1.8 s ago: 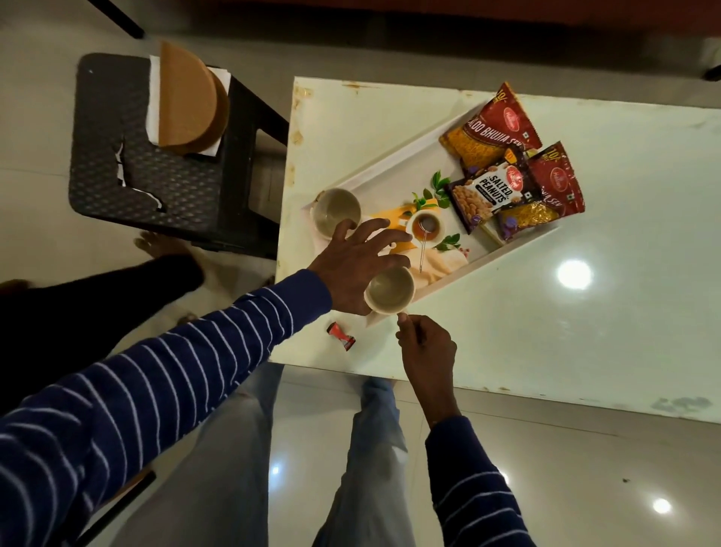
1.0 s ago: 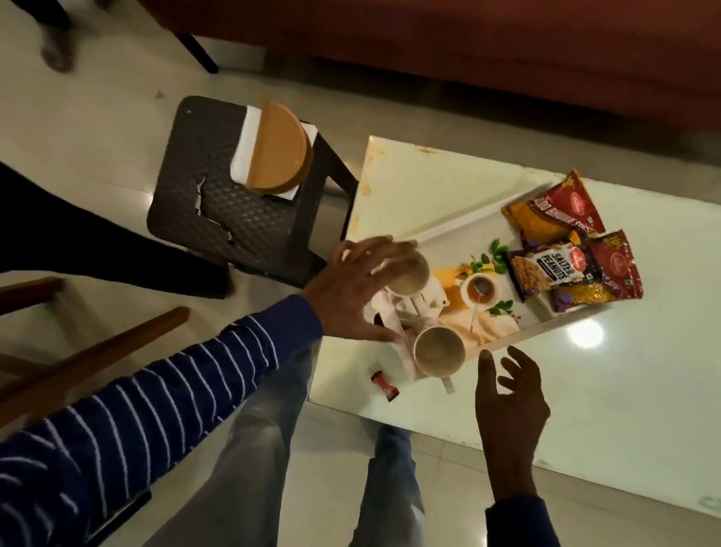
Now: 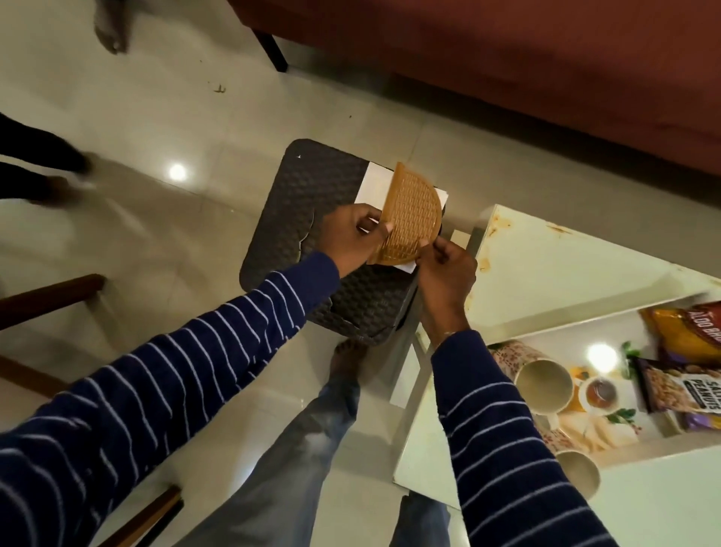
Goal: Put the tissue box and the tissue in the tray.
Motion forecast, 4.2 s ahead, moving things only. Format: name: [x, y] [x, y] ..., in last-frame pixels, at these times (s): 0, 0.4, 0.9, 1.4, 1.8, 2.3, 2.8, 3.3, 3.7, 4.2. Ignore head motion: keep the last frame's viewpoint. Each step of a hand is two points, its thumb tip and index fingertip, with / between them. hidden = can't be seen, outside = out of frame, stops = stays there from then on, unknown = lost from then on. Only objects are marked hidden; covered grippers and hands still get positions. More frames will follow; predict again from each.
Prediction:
brown tissue holder: [410, 215] [459, 225] [675, 381] [623, 408] [604, 386] [615, 396] [610, 400] stops
stack of white tissues: [375, 189] [375, 189] [375, 189] [375, 189] [375, 189] [375, 189] [375, 189] [411, 223] [420, 233] [527, 367]
left hand: [390, 224]/[382, 223] [440, 254]/[420, 239] [688, 432]/outside [624, 417]/[653, 396] [605, 384]/[631, 370] [588, 369]/[623, 347] [378, 218]/[357, 198] [379, 232]/[362, 197] [382, 245]/[381, 231] [510, 359]/[539, 342]
right hand: [426, 237]/[419, 235] [494, 254]/[490, 254] outside [647, 466]/[686, 446] [627, 435]/[662, 419] [656, 441]/[703, 436] [498, 305]/[520, 281] [418, 231]/[435, 226] [435, 249]/[442, 239] [544, 392]/[553, 393]

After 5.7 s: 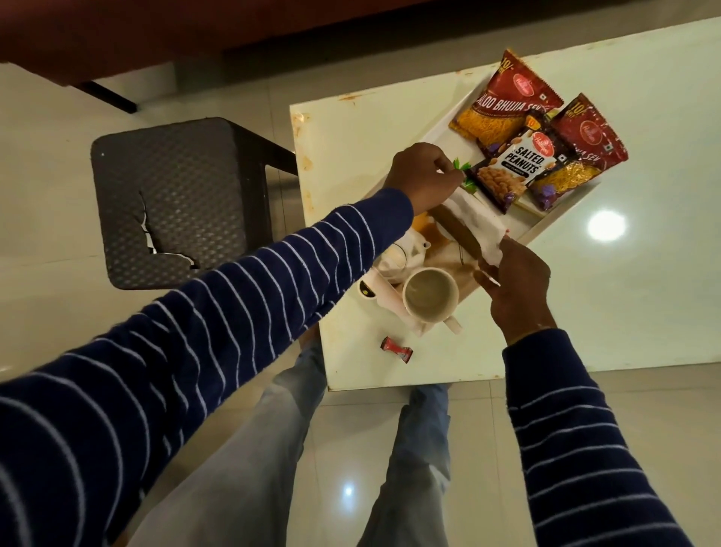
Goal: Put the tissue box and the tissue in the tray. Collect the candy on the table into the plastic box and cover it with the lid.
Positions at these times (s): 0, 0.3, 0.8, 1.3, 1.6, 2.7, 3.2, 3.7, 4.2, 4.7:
floral mug: [430, 294] [430, 294] [430, 294] [430, 294] [430, 294] [444, 282] [539, 249] [548, 256] [551, 252] [565, 250]
brown tissue holder: [458, 230] [458, 230] [458, 230] [458, 230] [458, 230] [489, 215] [606, 204] [616, 208] stops
stack of white tissues: [478, 221] [475, 218] [475, 218] [475, 218] [475, 218] [508, 210] [632, 205] [642, 214] [646, 209] [665, 211]
white serving tray with snacks: [473, 203] [473, 203] [473, 203] [473, 203] [473, 203] [501, 198] [618, 194] [631, 199] stops
left hand: [455, 174]/[446, 182] [440, 165]/[440, 170] [317, 237]/[316, 241] [370, 284]/[352, 281] [363, 286]/[356, 282] [381, 265]/[397, 272] [481, 207]/[487, 223] [489, 213]/[492, 227] [491, 211]/[494, 226] [488, 240]/[480, 239]
right hand: [504, 240]/[504, 238] [498, 249]/[504, 238] [565, 284]/[561, 269] [678, 204]/[669, 192] [634, 136]/[628, 129] [631, 100]/[604, 129] outside outside outside outside

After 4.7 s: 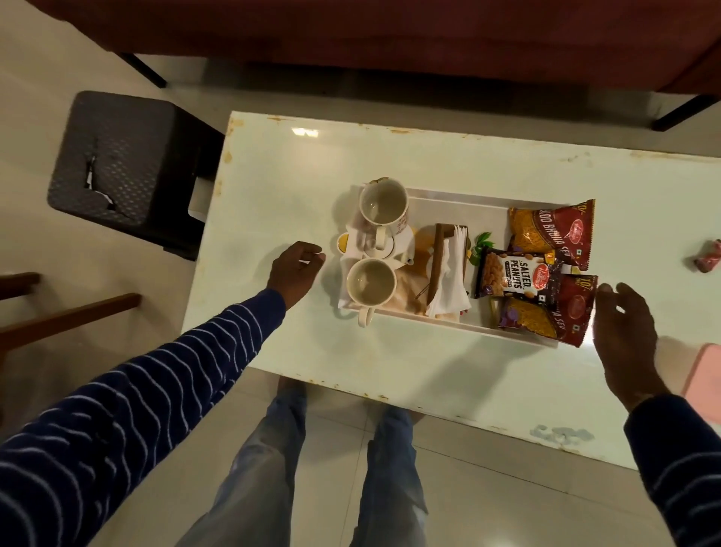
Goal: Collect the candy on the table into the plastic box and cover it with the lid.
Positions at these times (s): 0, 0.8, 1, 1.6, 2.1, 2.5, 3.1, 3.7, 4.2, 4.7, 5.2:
red wrapped candy: [240, 329] [240, 329] [240, 329] [249, 332] [404, 366] [679, 444] [689, 375] [645, 323] [648, 316] stops
pink lid: [705, 380] [705, 380] [705, 380] [705, 380] [705, 380] [705, 380] [705, 380] [705, 380] [691, 363] [692, 368] outside
clear plastic box: hidden hidden hidden hidden [711, 381] [711, 381] [711, 381] [711, 381] [711, 381] [681, 378] [664, 371]
left hand: [320, 256]/[319, 254] [218, 322]/[223, 309] [215, 332]/[223, 311] [242, 329]/[246, 328] [416, 373]/[421, 365] [694, 459]/[688, 441] [686, 381]/[678, 370] [645, 333]/[637, 324] [687, 429]/[669, 342] [713, 419]/[676, 334] [673, 417]/[646, 331]
right hand: [606, 286]/[611, 286] [287, 329]/[296, 302] [248, 332]/[252, 309] [300, 324]/[303, 301] [425, 373]/[431, 345] [711, 459]/[706, 434] outside/[720, 366] [707, 371]/outside [688, 368]/outside [691, 370]/[719, 339] outside

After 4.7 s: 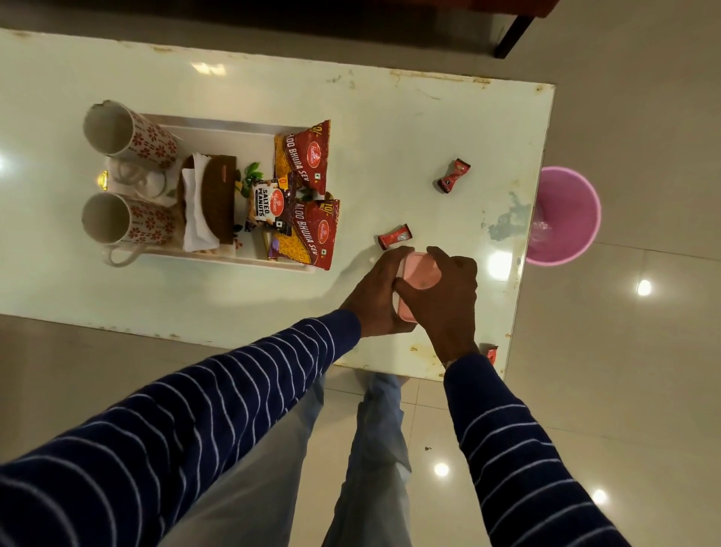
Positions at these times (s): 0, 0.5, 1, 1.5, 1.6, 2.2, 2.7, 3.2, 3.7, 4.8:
red wrapped candy: [394, 236] [394, 236] [394, 236] [394, 236] [394, 236] [394, 236] [394, 236] [394, 237] [397, 249] [399, 306]
red wrapped candy: [453, 175] [453, 175] [453, 175] [458, 176] [453, 185] [403, 272] [394, 284] stops
red wrapped candy: [490, 354] [490, 354] [490, 354] [490, 354] [490, 354] [490, 354] [489, 360] [487, 365] [459, 334] [402, 310]
pink lid: [418, 279] [482, 275] [475, 275] [475, 275] [475, 275] [475, 275] [475, 275] [475, 275] [475, 275] [478, 267]
clear plastic box: [408, 289] [395, 284] [392, 284] [394, 285] [394, 285] [394, 285] [394, 285] [394, 285] [394, 285] [397, 292]
left hand: [425, 321]/[408, 249] [398, 323]/[387, 249] [397, 324]/[382, 251] [393, 333]/[370, 249] [392, 331]/[370, 249] [397, 324]/[383, 246] [393, 284]/[372, 237] [394, 251]/[390, 227] [389, 254]/[386, 240] [403, 333]/[382, 252]
right hand: [395, 279]/[430, 250] [491, 265]/[486, 241] [500, 257]/[511, 243] [441, 213]/[437, 189] [444, 214]/[443, 202] [392, 298]/[386, 290] [468, 336]/[488, 323] [482, 363]/[487, 348] [452, 334]/[462, 317] [452, 284]/[504, 268]

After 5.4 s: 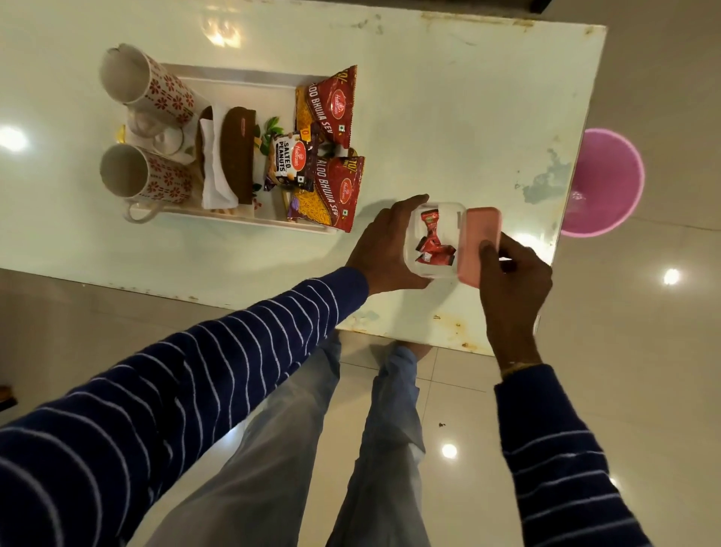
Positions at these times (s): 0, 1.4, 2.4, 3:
pink lid: [480, 245] [461, 246] [469, 213] [423, 189]
clear plastic box: [435, 239] [444, 251] [464, 220] [420, 195]
left hand: [439, 278]/[422, 201] [470, 276]/[454, 201] [450, 192]/[441, 178] [399, 180]/[398, 171]
right hand: [484, 243]/[491, 231] [499, 215]/[469, 219] [514, 182]/[484, 181] [448, 169]/[445, 155]

